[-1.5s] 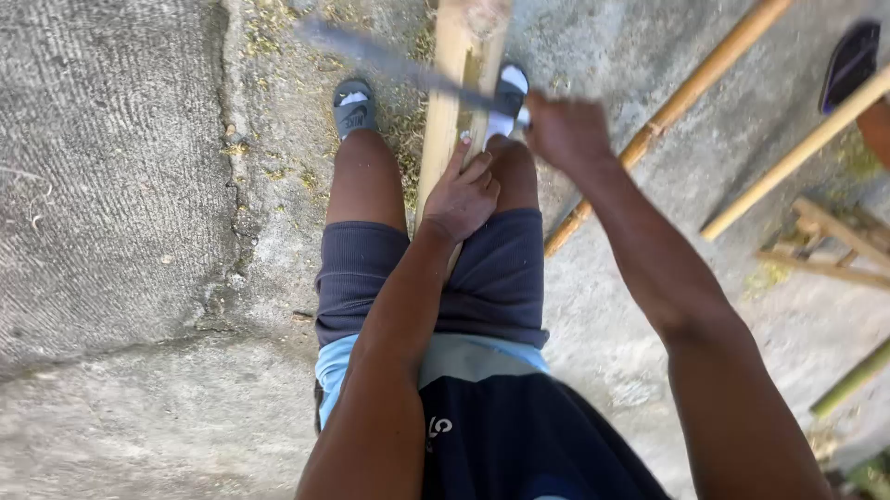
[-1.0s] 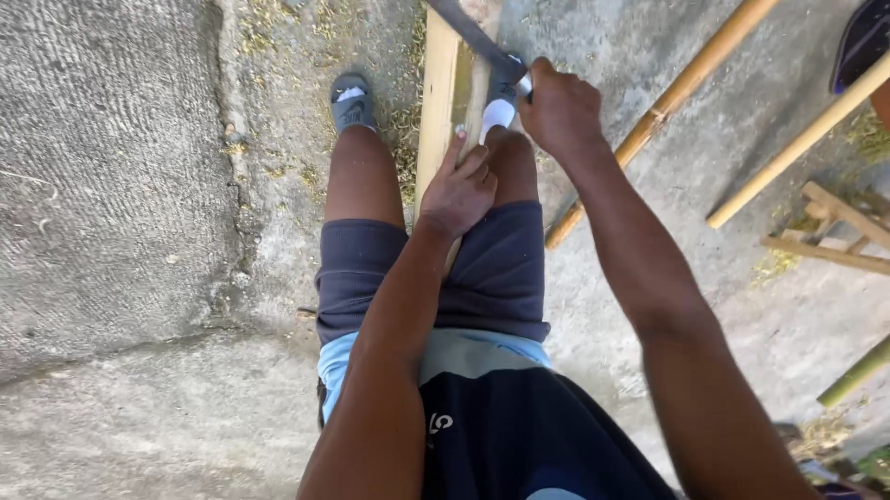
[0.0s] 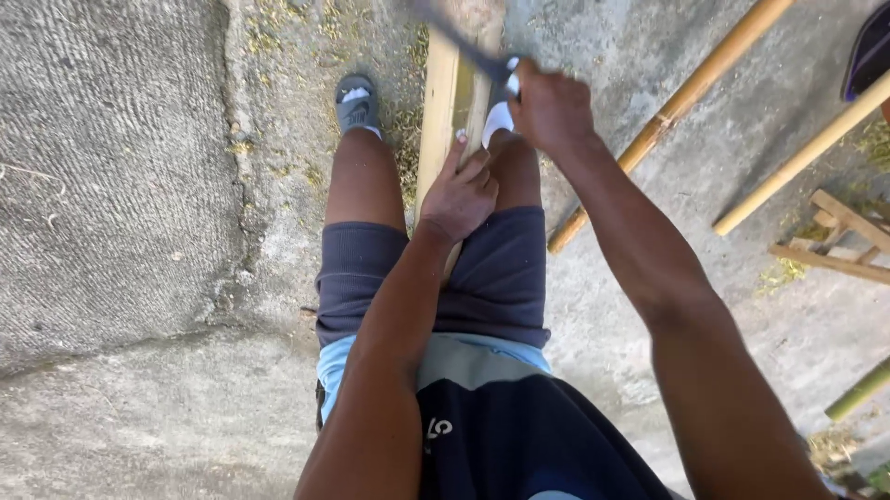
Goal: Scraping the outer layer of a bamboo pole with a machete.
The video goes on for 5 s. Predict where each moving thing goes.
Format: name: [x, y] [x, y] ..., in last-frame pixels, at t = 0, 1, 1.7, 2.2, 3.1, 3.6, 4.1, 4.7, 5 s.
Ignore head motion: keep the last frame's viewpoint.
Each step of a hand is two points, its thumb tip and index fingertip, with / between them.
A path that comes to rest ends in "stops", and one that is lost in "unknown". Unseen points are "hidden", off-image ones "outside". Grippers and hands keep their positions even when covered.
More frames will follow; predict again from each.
machete with dark handle: [473, 53] [444, 74] [477, 58] [434, 80] [449, 63] [505, 30] outside hidden hidden
thick pale scraped bamboo pole: [458, 76] [458, 84] [452, 92] [455, 97] [464, 79] [469, 78] [479, 59] [483, 30] [483, 30]
left hand: [488, 191]/[481, 189] [489, 197]/[483, 194] [487, 200]/[481, 194] [486, 201]/[480, 194] [498, 199]/[486, 199] [500, 201]/[488, 200] [504, 174]/[505, 160] outside outside
right hand: [510, 98]/[524, 77] [520, 108]/[529, 93] [531, 95]/[541, 78] [525, 107]/[524, 91] [518, 120]/[528, 99] [540, 82]/[559, 69] [537, 32]/[540, 8] outside unknown

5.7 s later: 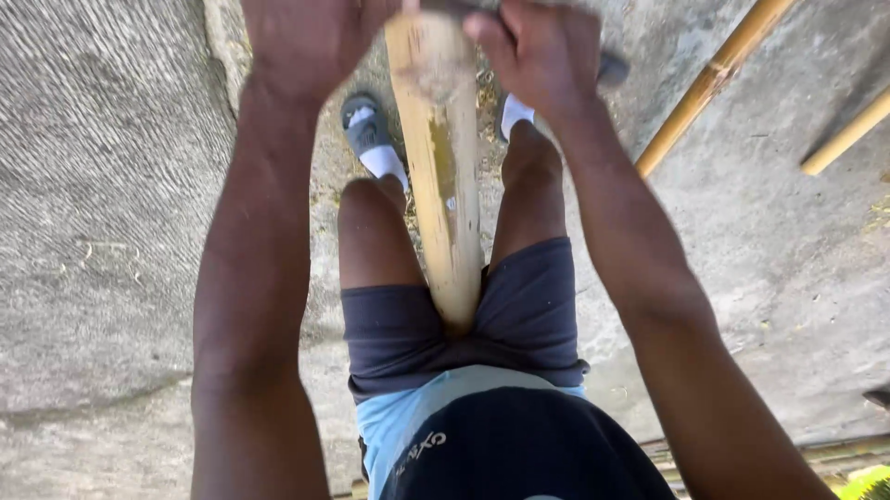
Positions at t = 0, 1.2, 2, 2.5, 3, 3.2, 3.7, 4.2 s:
machete with dark handle: [452, 7] outside [447, 41] [446, 66] outside [445, 58] [446, 45] [451, 75]
right hand: [478, 39]/[508, 50] [468, 26]/[513, 35] [476, 48]/[531, 61] [476, 68]/[524, 79] outside [479, 69]/[519, 82] [467, 59]/[511, 65] [475, 86]/[513, 84]

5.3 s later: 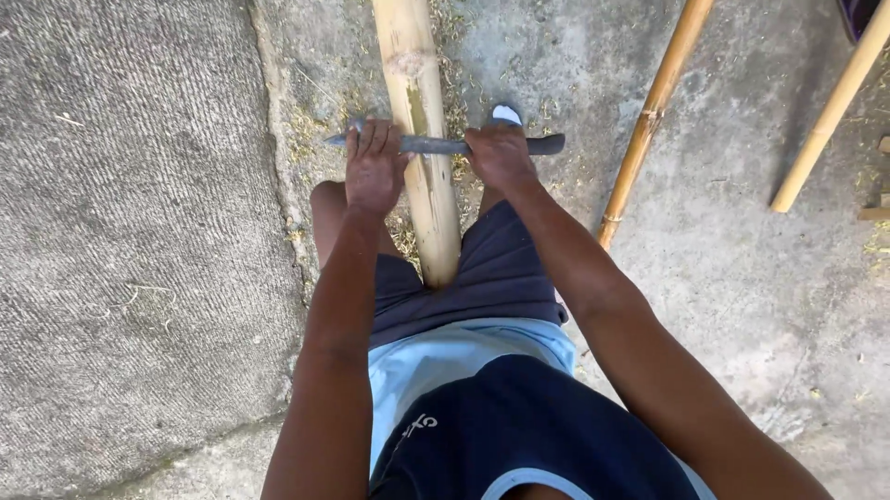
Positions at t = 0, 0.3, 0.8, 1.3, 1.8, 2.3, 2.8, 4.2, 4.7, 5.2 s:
machete with dark handle: [442, 146] [444, 143] [438, 118] [432, 118] [436, 117] [437, 121] [434, 118] [430, 116] [435, 125] [440, 110]
left hand: [411, 154]/[394, 126] [415, 159]/[389, 128] [411, 138]/[380, 110] [410, 135]/[378, 107] [406, 132]/[375, 117] [412, 132]/[384, 110] [411, 131]/[380, 111] [397, 129]/[373, 114] [409, 133]/[383, 108] [409, 129]/[378, 105]
right hand: [473, 154]/[476, 152] [478, 143]/[482, 136] [445, 125]/[474, 111] [443, 129]/[480, 122] [442, 126]/[478, 125] [447, 129]/[475, 127] [448, 128]/[478, 129] [442, 120]/[476, 125] [440, 130]/[476, 131] [449, 119]/[485, 123]

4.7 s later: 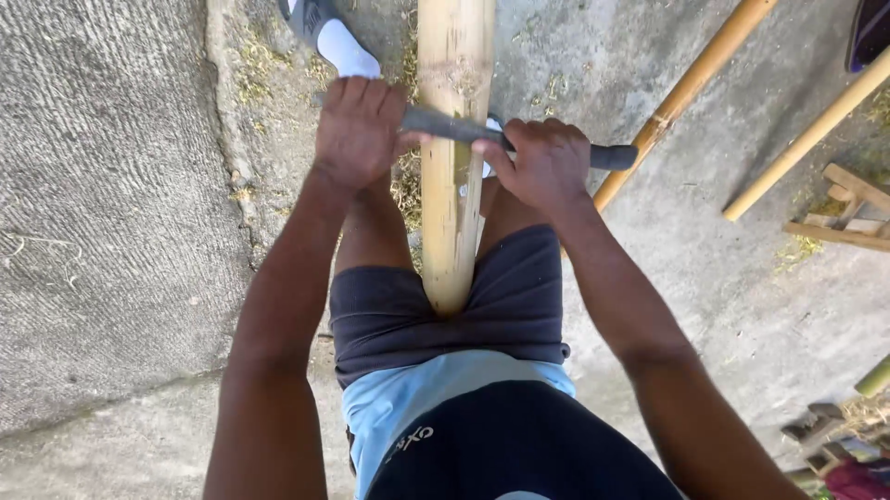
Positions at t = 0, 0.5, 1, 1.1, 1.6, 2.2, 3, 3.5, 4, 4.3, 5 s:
machete with dark handle: [467, 131] [472, 105] [469, 128] [470, 119] [467, 123] [464, 123] [460, 102] [464, 115] [465, 98] [459, 106] [461, 116]
left hand: [433, 133]/[403, 89] [430, 121]/[393, 78] [434, 126]/[403, 81] [433, 128]/[406, 79] [434, 117]/[399, 67] [430, 119]/[393, 48] [435, 120]/[395, 61] [437, 122]/[409, 45] [437, 111]/[404, 34] [450, 122]/[413, 47] [449, 117]/[422, 36]
right hand: [475, 144]/[513, 146] [483, 124]/[521, 132] [480, 129]/[520, 140] [485, 134]/[519, 141] [486, 131]/[513, 138] [480, 129]/[516, 140] [480, 126]/[514, 133] [487, 126]/[511, 131] [482, 118]/[513, 123] [482, 132]/[510, 135] [485, 129]/[504, 131]

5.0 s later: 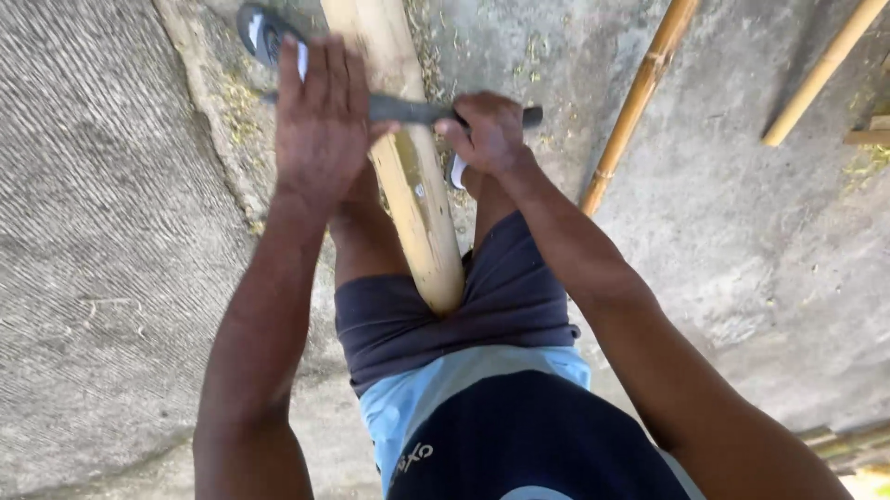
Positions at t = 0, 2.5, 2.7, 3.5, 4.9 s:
machete with dark handle: [407, 110] [426, 93] [411, 42] [410, 134] [430, 66]
thick pale scraped bamboo pole: [388, 90] [388, 90] [388, 90] [410, 94] [414, 90]
left hand: [393, 114]/[340, 43] [403, 74]/[350, 62] unknown
right hand: [436, 115]/[461, 111] [443, 76]/[480, 87] [432, 67]/[475, 79] [486, 151]/[499, 133] [480, 117]/[488, 105]

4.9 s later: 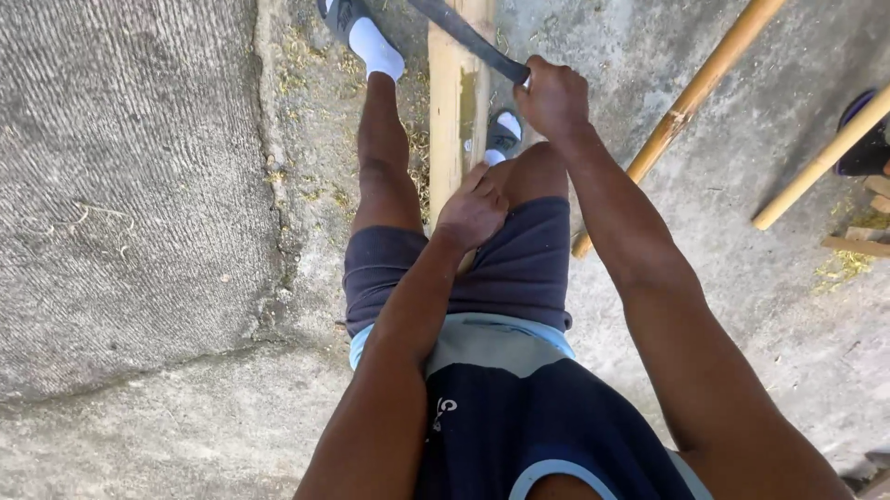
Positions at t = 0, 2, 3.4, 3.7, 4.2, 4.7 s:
machete with dark handle: [480, 46] outside [484, 41] [477, 24] [481, 45] [480, 41]
thick pale scraped bamboo pole: [460, 62] [461, 80] stops
right hand: [512, 102]/[521, 94] [497, 6]/[522, 10] [510, 54]/[520, 59] [507, 47]/[526, 62] stops

